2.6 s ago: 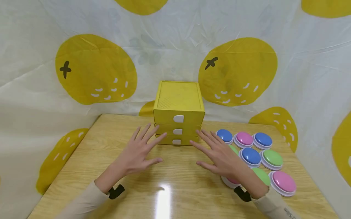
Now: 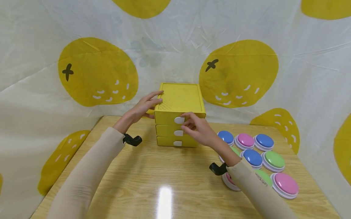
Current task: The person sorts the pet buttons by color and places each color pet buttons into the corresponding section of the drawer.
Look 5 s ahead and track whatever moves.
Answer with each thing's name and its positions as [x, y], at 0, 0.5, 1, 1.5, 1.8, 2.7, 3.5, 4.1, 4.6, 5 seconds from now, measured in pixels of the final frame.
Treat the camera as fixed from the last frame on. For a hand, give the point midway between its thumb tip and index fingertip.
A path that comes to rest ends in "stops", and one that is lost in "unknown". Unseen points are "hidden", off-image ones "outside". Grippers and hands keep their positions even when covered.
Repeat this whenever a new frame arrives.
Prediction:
yellow drawer with white tab: [179, 118] [179, 118] [179, 118] [178, 118] [179, 118] [179, 122] [178, 128] [179, 133] [178, 138] [179, 142]
right hand: [184, 123] [183, 121] [183, 121] [183, 121] [183, 121] [183, 126] [183, 134] [182, 141] [181, 150] [182, 154]

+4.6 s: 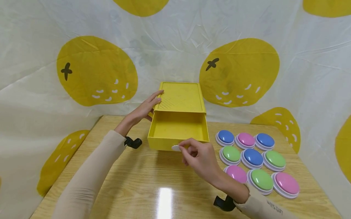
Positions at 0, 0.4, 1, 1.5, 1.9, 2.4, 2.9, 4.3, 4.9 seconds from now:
blue pet button: [225, 137] [225, 137] [225, 137] [225, 137] [225, 137] [225, 137] [225, 137] [226, 137] [229, 127]
right hand: [182, 150] [182, 155] [182, 155] [205, 138] [226, 117] [228, 118] [225, 128] [225, 136] [228, 127]

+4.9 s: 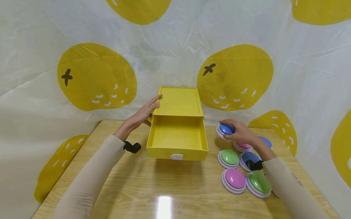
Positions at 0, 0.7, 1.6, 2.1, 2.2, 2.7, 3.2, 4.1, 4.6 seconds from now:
blue pet button: [226, 130] [226, 122] [226, 115] [216, 117] [213, 117] [195, 122] [179, 128] [168, 136] [168, 138]
right hand: [226, 129] [225, 122] [224, 115] [213, 117] [210, 117] [192, 122] [176, 130] [166, 139] [166, 140]

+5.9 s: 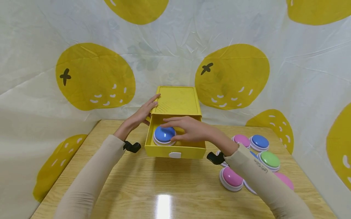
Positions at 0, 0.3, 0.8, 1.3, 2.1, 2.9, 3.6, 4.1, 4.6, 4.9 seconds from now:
blue pet button: [259, 142] [259, 142] [259, 142] [259, 142] [258, 141] [259, 141] [255, 125] [241, 120] [224, 117] [214, 116]
right hand: [169, 135] [183, 126] [222, 116] [242, 121] [256, 138] [258, 141] [253, 125] [239, 120] [223, 118] [212, 118]

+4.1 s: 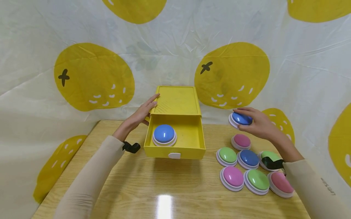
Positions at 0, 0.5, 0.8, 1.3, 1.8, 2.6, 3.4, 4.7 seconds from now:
blue pet button: [241, 120] [224, 117] [213, 117] [193, 122] [188, 130] [187, 129] [185, 128] [184, 122]
right hand: [239, 119] [223, 118] [212, 118] [191, 124] [186, 133] [187, 131] [190, 131] [205, 120]

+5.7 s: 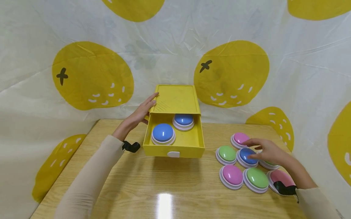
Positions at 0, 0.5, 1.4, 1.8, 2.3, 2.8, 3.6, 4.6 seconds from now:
blue pet button: [247, 157] [247, 157] [245, 145] [235, 131] [208, 124] [191, 129] [183, 134] [185, 136]
right hand: [249, 152] [248, 159] [245, 145] [234, 131] [208, 126] [190, 130] [183, 137] [185, 139]

